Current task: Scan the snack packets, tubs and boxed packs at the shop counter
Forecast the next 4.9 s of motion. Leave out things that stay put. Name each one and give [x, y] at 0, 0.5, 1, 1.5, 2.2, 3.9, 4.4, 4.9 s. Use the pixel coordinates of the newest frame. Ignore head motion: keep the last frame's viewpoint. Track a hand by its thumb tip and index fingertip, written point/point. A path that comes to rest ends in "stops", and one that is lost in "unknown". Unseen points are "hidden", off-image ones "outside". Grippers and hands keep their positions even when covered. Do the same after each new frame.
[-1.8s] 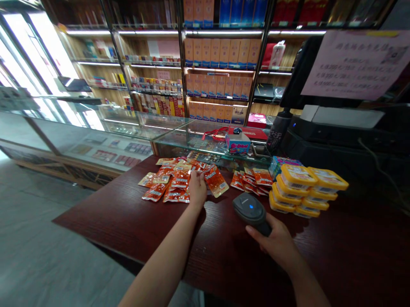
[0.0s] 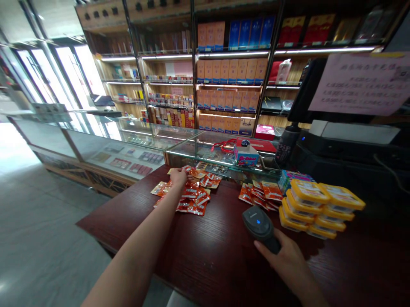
dark grey barcode scanner: [260, 227] [260, 226] [260, 227] [260, 226] [270, 224] [257, 225] [263, 223] [283, 234]
orange snack packet: [247, 194] [247, 194] [247, 194] [244, 194] [240, 194] [196, 171] hidden hidden
right hand: [258, 241]/[259, 233] [259, 239]/[261, 233] [261, 239]/[265, 237] [260, 240]/[263, 235] [262, 236]/[268, 240] [262, 238]/[260, 232] [267, 237]/[270, 235] [287, 252]/[290, 247]

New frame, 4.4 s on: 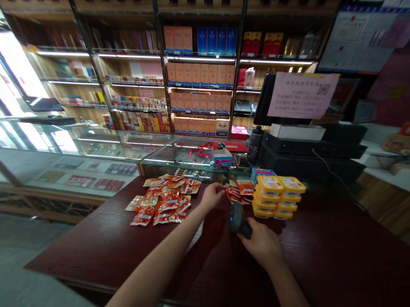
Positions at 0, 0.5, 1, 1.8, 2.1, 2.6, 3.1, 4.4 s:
dark grey barcode scanner: [239, 220] [256, 225] [255, 224] [241, 213] [240, 214] [232, 228] [231, 230] [235, 227]
orange snack packet: hidden hidden [230, 182] [225, 192] [225, 192] [211, 188] hidden hidden
right hand: [243, 232]/[246, 229] [259, 240]/[262, 235] [258, 238]/[259, 231] [235, 222]/[237, 218] [234, 223]/[237, 214] [242, 241]/[239, 225] [242, 242]/[238, 230] [245, 239]/[242, 231]

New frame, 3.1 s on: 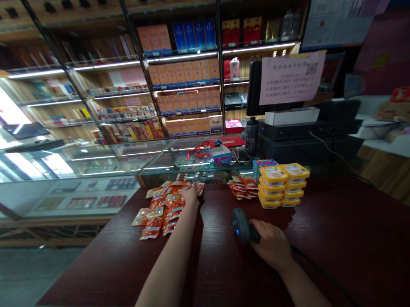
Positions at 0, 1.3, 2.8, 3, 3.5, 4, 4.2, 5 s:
dark grey barcode scanner: [243, 227] [246, 223] [258, 210] [256, 210] [251, 214] [248, 226] stops
orange snack packet: hidden [246, 179] [231, 194] [230, 194] [229, 194] [215, 192] [197, 185] hidden
right hand: [255, 236]/[250, 225] [258, 233]/[254, 226] [251, 220]/[257, 222] [250, 221]/[256, 221] [252, 226]/[255, 218] [257, 235]/[255, 226] stops

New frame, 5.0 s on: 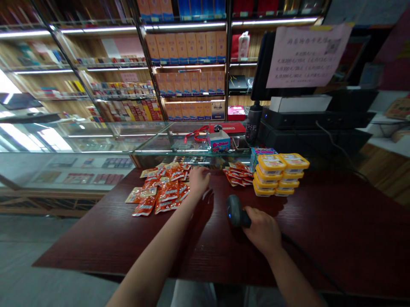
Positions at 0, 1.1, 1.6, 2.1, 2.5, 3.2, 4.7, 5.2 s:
dark grey barcode scanner: [236, 212] [237, 212] [234, 202] [234, 201] [237, 213] stops
orange snack packet: hidden hidden hidden hidden hidden hidden [231, 171] [221, 178]
left hand: [208, 174]/[209, 171] [207, 177]/[205, 180] [207, 181]/[206, 184] stops
right hand: [246, 222]/[243, 214] [247, 221]/[244, 212] [231, 215]/[231, 206] [231, 214]/[232, 205] [245, 222]/[243, 214] stops

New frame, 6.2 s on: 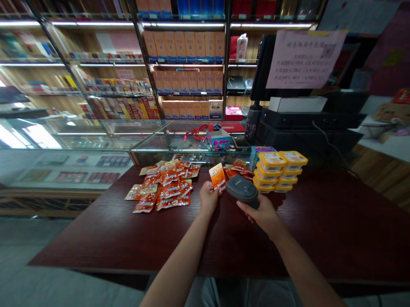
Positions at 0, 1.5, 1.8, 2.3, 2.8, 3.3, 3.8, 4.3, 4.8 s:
dark grey barcode scanner: [243, 191] [237, 209] [238, 206] [237, 207] [237, 206] [243, 197] [240, 190] [238, 194] [238, 207]
orange snack packet: hidden hidden hidden [237, 166] [230, 168] [218, 175] stops
right hand: [237, 202]/[239, 200] [247, 216]/[243, 208] [248, 216]/[245, 207] [247, 215]/[244, 208] [248, 215]/[245, 208] [242, 209]/[241, 199] [235, 202]/[235, 192] [238, 205]/[240, 198] [248, 217]/[243, 207]

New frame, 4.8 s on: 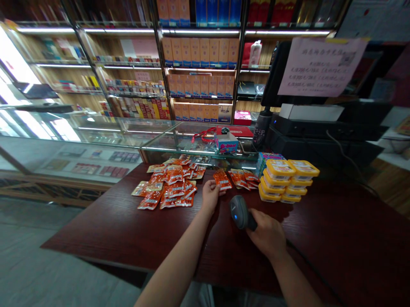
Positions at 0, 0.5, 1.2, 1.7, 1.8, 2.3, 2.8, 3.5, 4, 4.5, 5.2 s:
dark grey barcode scanner: [242, 213] [241, 214] [241, 214] [240, 214] [240, 214] [241, 214] [240, 214] [240, 215] [248, 202] [249, 193] [243, 208]
orange snack packet: [222, 179] [200, 177] [198, 184] [204, 184] [206, 185] [201, 179] [200, 185] [200, 185] hidden hidden hidden
orange snack packet: hidden [236, 178] [236, 178] [236, 178] [236, 178] [236, 178] [236, 178] [229, 178] [217, 176] [217, 178] [220, 178]
left hand: [222, 183]/[217, 183] [197, 182]/[196, 181] [188, 182]/[187, 179] [201, 182]/[198, 183] [208, 188]/[203, 187] [202, 182]/[198, 181] [225, 183]/[226, 182] [229, 180]/[221, 184] [216, 186]/[209, 183] [216, 188]/[213, 184] [218, 187]/[215, 185]
right hand: [251, 224]/[247, 214] [250, 224]/[247, 215] [250, 224]/[247, 215] [251, 225]/[247, 215] [251, 225]/[247, 215] [250, 225]/[247, 215] [250, 224]/[246, 215] [251, 225]/[246, 216] [246, 212]/[248, 204] [239, 199]/[245, 205] [249, 219]/[247, 210]

